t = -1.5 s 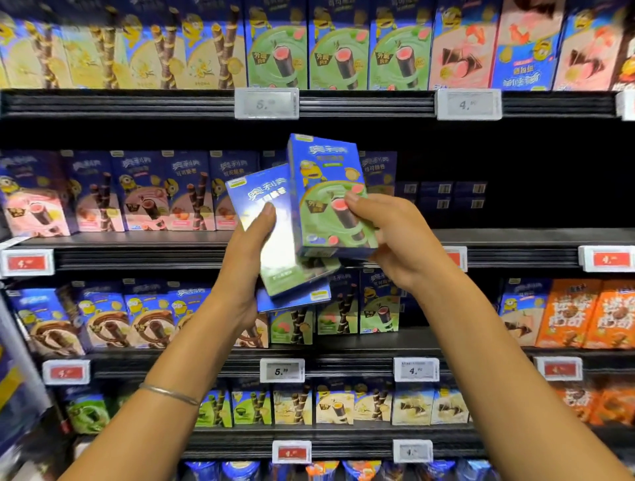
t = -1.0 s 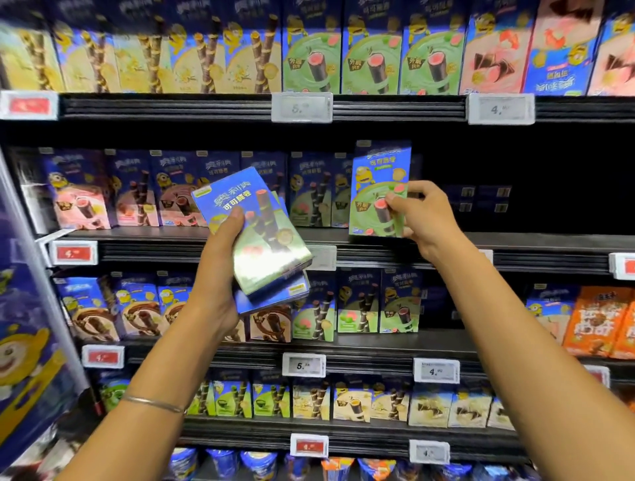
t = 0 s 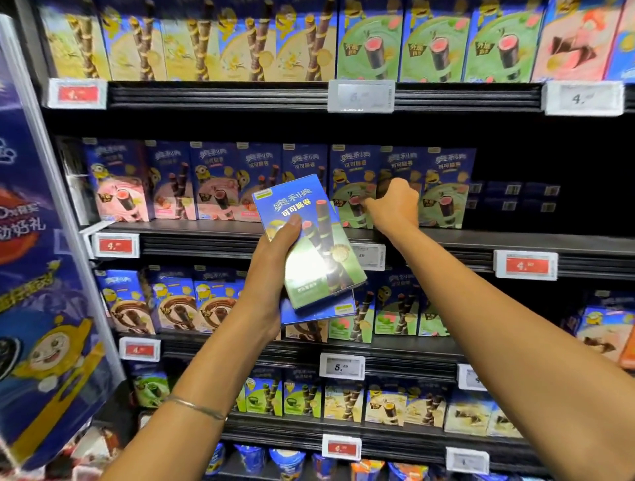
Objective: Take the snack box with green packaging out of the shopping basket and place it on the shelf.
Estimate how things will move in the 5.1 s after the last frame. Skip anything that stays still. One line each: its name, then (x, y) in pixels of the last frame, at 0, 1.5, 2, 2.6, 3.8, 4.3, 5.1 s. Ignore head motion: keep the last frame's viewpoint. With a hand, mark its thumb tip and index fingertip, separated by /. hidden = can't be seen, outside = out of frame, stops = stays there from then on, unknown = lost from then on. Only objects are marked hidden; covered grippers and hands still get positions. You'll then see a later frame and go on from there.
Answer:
green and blue Oreo wafer roll box: (354, 185) (370, 171) stops
green and blue Oreo wafer stick box: (310, 241) (429, 237) (419, 194) (406, 188) (456, 184) stops
green and blue Oreo wafer stick box: (317, 308) (336, 281) (339, 252) (336, 250) (469, 197) (461, 192) (512, 170)
green and blue Oreo wafer roll box: hidden hidden hidden hidden (360, 225) (388, 185) (404, 193)
left hand: (300, 223)/(311, 223) (309, 237)/(305, 242) (312, 206)/(310, 215) (307, 204)/(309, 215) (343, 207)/(336, 199) (377, 169)/(363, 157) (394, 177)/(390, 174)
right hand: (365, 198)/(382, 201) (462, 247)/(456, 235) (442, 204)/(446, 195) (423, 203)/(432, 200) (481, 213)/(484, 206) (471, 200)/(480, 194) (536, 148)/(575, 152)

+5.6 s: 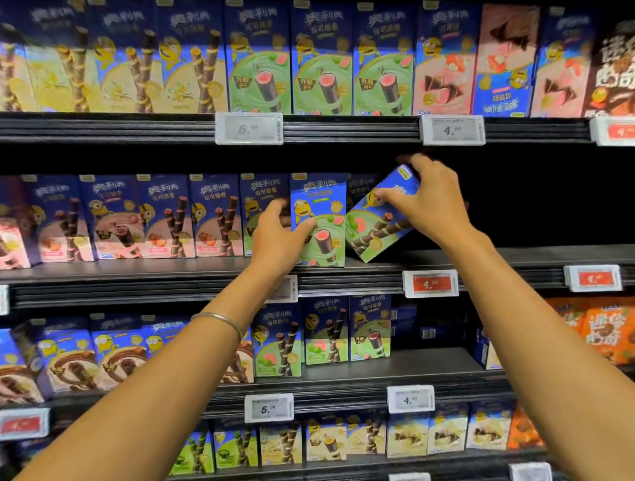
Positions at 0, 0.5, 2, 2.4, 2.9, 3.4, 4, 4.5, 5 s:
green and blue Oreo wafer stick box: (385, 213) (377, 217) (364, 213) stops
green and blue Oreo wafer roll box: (319, 219) (315, 219) (319, 217) (302, 218) (297, 217) (308, 216) stops
left hand: (311, 217)/(291, 203) (308, 218)/(290, 206) (314, 234)/(294, 215) (296, 233)/(277, 222) (291, 232)/(269, 223) (301, 231)/(277, 222) (282, 214)/(239, 213) (302, 231)/(240, 220) (302, 228)/(237, 214)
right hand: (375, 191)/(397, 165) (377, 188)/(395, 175) (359, 227)/(379, 228) (362, 224)/(386, 216) (362, 237)/(382, 224) (364, 240)/(378, 225) (365, 216)/(372, 216) (334, 227)/(363, 224) (342, 224)/(379, 215)

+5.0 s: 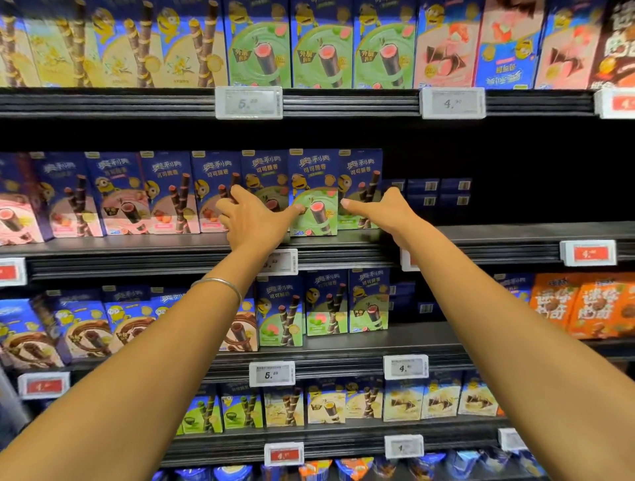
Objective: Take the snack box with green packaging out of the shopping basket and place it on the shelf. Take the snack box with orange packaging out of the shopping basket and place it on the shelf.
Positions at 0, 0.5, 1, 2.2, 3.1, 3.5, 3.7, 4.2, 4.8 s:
green and blue Oreo wafer roll box: (314, 192) (327, 195) hidden hidden hidden hidden hidden hidden hidden
left hand: (303, 204)/(239, 191) (285, 225)/(266, 211) outside outside outside outside outside outside outside
right hand: (341, 200)/(380, 192) (420, 223)/(416, 216) outside outside outside outside outside outside outside

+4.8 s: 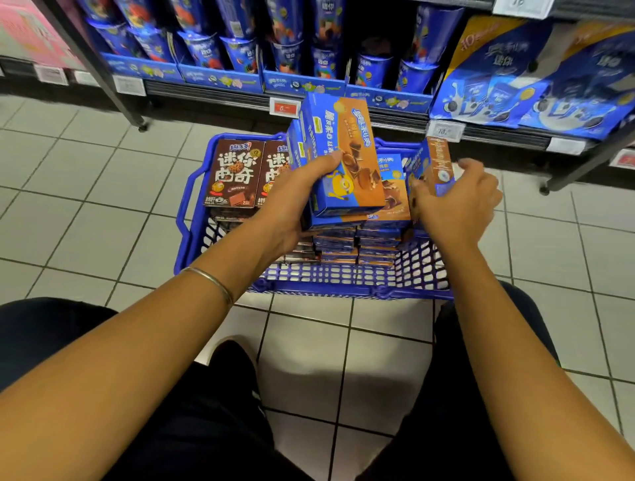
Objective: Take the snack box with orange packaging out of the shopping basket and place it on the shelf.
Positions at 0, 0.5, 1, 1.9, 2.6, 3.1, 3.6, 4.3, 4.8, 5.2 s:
orange and blue Oreo snack box: (300, 164) (304, 158) (304, 148) hidden hidden hidden hidden (259, 113) (264, 103) hidden
orange and blue Oreo snack box: (342, 154) (345, 164) (330, 164) (325, 191) (309, 186) (308, 185) (312, 201) (317, 199) (323, 170) hidden
orange and blue Oreo snack box: (435, 169) (440, 138) (384, 137) (318, 109) (272, 96) (270, 102) (292, 127) (275, 120) (267, 50) hidden
orange and blue Oreo snack box: (341, 159) (341, 159) (341, 159) (341, 159) (341, 159) (345, 159) (349, 73) (332, 94) (335, 51) hidden
left hand: (338, 159)/(341, 162) (339, 165)/(345, 170) (340, 159)/(346, 166) (287, 106)/(327, 134) (281, 100)/(300, 104) (280, 98)/(294, 107) (291, 108)/(316, 129) (286, 99)/(324, 122) (293, 72)/(313, 97) unknown
right hand: (418, 180)/(458, 166) (458, 159)/(465, 152) (396, 173)/(395, 167) (364, 129)/(345, 133) (370, 136)/(359, 160) (329, 177)/(346, 172) (376, 78)/(371, 85) (346, 96)/(336, 114) (345, 54)/(333, 73) unknown

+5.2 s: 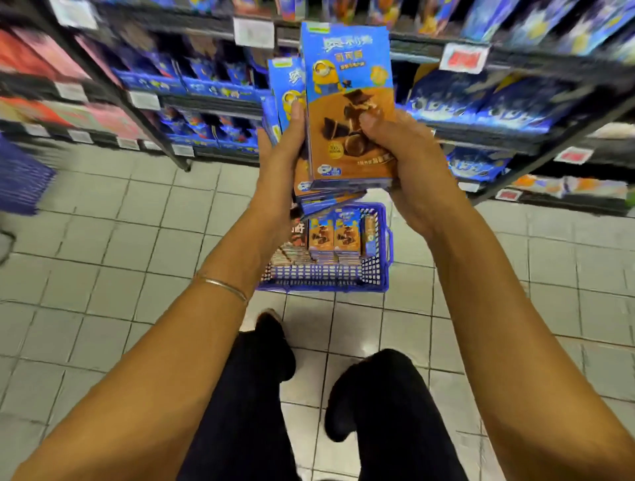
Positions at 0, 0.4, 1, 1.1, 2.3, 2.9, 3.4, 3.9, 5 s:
orange and blue Oreo snack box: (327, 202) (523, 84) hidden hidden hidden hidden hidden hidden hidden

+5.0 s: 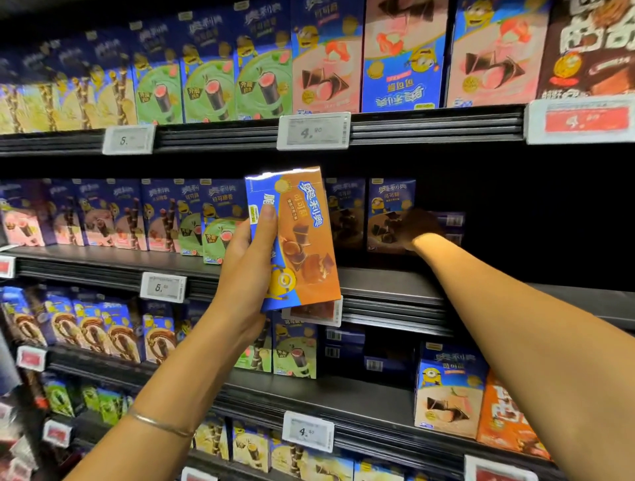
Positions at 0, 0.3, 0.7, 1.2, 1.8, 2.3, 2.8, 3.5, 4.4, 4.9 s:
orange and blue Oreo snack box: hidden hidden hidden (287, 197) (305, 229) (313, 226) (329, 226) (366, 225) (351, 208) (344, 208)
orange and blue Oreo snack box: (293, 238) (300, 237) (301, 240) (328, 236) (429, 207) (442, 217) (431, 216) (447, 210) (447, 210) (458, 219)
left hand: (268, 209)/(286, 220) (275, 208)/(294, 218) (278, 205)/(297, 216) (282, 208)/(302, 214) (275, 220)/(284, 213) (286, 219)/(293, 211) (302, 220)/(312, 215) (338, 218)/(344, 213) (377, 235)/(319, 193) (363, 212)/(313, 188)
right hand: (393, 226)/(404, 223) (383, 228)/(395, 220) (359, 193)/(351, 221) (342, 243)/(352, 234) (437, 220)/(442, 211) (439, 223)/(476, 202) (427, 228)/(440, 219) (380, 235)/(393, 222) (438, 223)/(485, 196) (434, 224)/(446, 218)

